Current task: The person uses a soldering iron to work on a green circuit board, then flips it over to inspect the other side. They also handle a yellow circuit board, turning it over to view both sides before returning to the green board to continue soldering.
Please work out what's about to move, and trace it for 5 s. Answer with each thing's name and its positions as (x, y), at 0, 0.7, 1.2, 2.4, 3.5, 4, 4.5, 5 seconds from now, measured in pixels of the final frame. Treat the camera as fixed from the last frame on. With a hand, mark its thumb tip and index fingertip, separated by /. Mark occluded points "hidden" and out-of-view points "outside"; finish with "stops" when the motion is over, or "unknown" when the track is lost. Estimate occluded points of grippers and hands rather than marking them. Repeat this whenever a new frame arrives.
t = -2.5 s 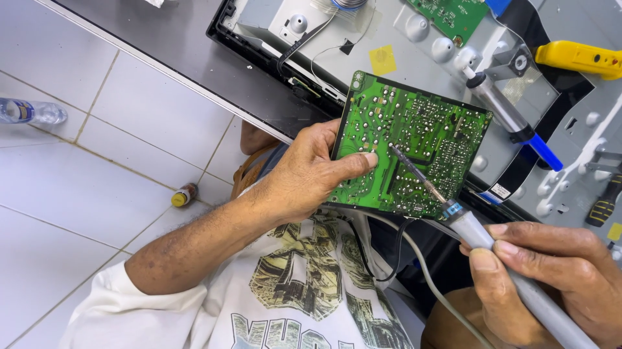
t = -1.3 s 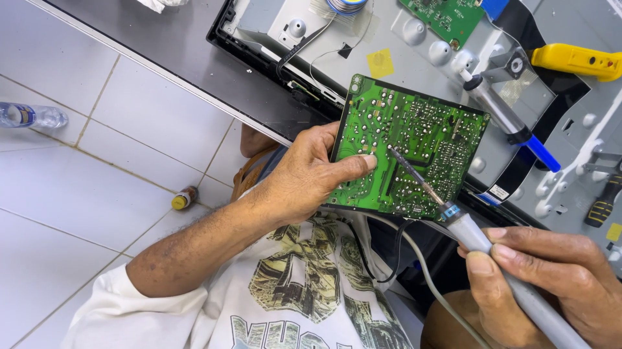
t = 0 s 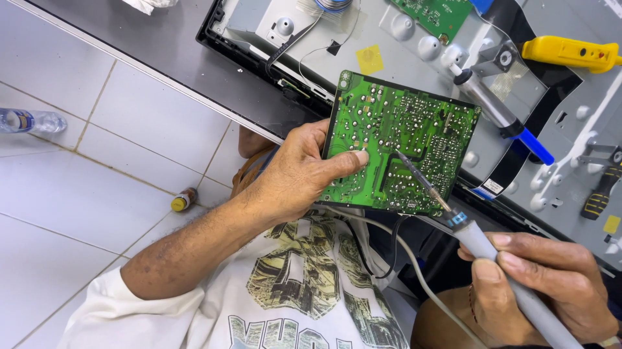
gray soldering iron: (483, 252) (476, 253) (469, 248) (462, 247) stops
right hand: (482, 254)/(507, 261) (471, 258)/(497, 265) (466, 255)/(493, 263) (456, 249)/(480, 261) (456, 248)/(479, 265) (455, 245)/(477, 261) (455, 245)/(478, 262) (453, 250)/(479, 263)

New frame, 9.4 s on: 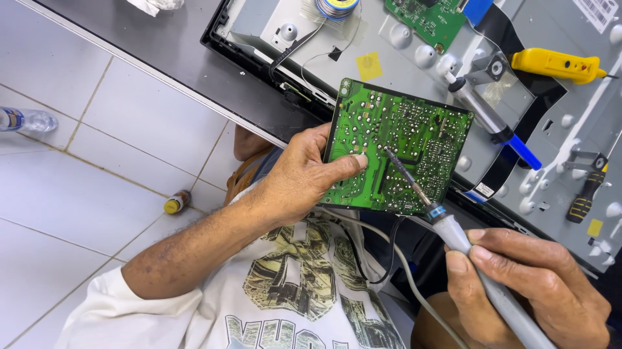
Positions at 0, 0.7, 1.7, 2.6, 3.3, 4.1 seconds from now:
green and yellow circuit board: (396, 148) (408, 154) (358, 154) (449, 185) (536, 269) (539, 237)
gray soldering iron: (460, 246) (546, 283) (535, 253) (540, 280) outside (591, 337)
dark cable with white connector: (391, 270) (417, 277) (353, 275) (391, 308) (499, 128) (513, 101)
left hand: (367, 160)/(377, 145) (371, 156)/(375, 146) (311, 168)/(308, 153) (356, 197)/(364, 175) (477, 309)/(516, 322) (470, 249)/(501, 240)
right hand: (452, 246)/(475, 259) (556, 299)/(570, 303) (531, 276)/(559, 268) outside/(562, 318) outside (579, 309)/outside

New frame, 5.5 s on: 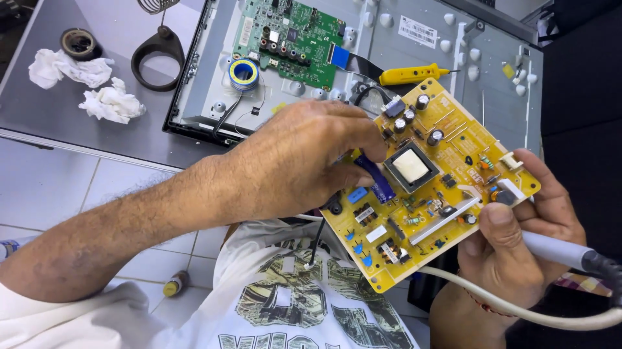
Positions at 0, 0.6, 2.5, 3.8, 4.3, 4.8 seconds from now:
green and yellow circuit board: (426, 186) (436, 183) (289, 107) (321, 116) stops
gray soldering iron: (520, 240) (528, 249) hidden (518, 187) (509, 185) (512, 184)
dark cable with white connector: (362, 95) (365, 95) (383, 200) (386, 195) (382, 186) (379, 179)
left hand: (369, 186)/(377, 162) (405, 268)/(394, 192) (246, 127)/(259, 119) (300, 117)/(277, 100) (302, 127)/(282, 100) (371, 220)/(409, 188)
right hand: (495, 202)/(522, 156) (498, 209)/(536, 163) unknown

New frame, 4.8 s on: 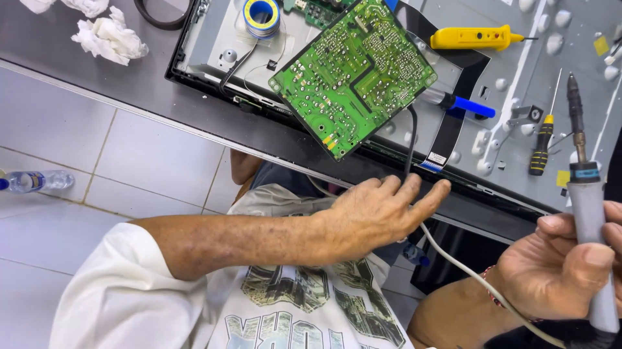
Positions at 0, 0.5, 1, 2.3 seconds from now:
gray soldering iron: (587, 202) (570, 204) hidden (482, 207)
dark cable with white connector: (408, 167) (464, 221) (457, 208) (415, 143)
left hand: (390, 211)/(443, 183) (427, 200)/(430, 188) (433, 190)/(432, 187) (414, 183)/(443, 166)
right hand: (599, 248)/(606, 228) (587, 238)/(591, 227) (617, 336)/(612, 308) (463, 246)/(485, 237)

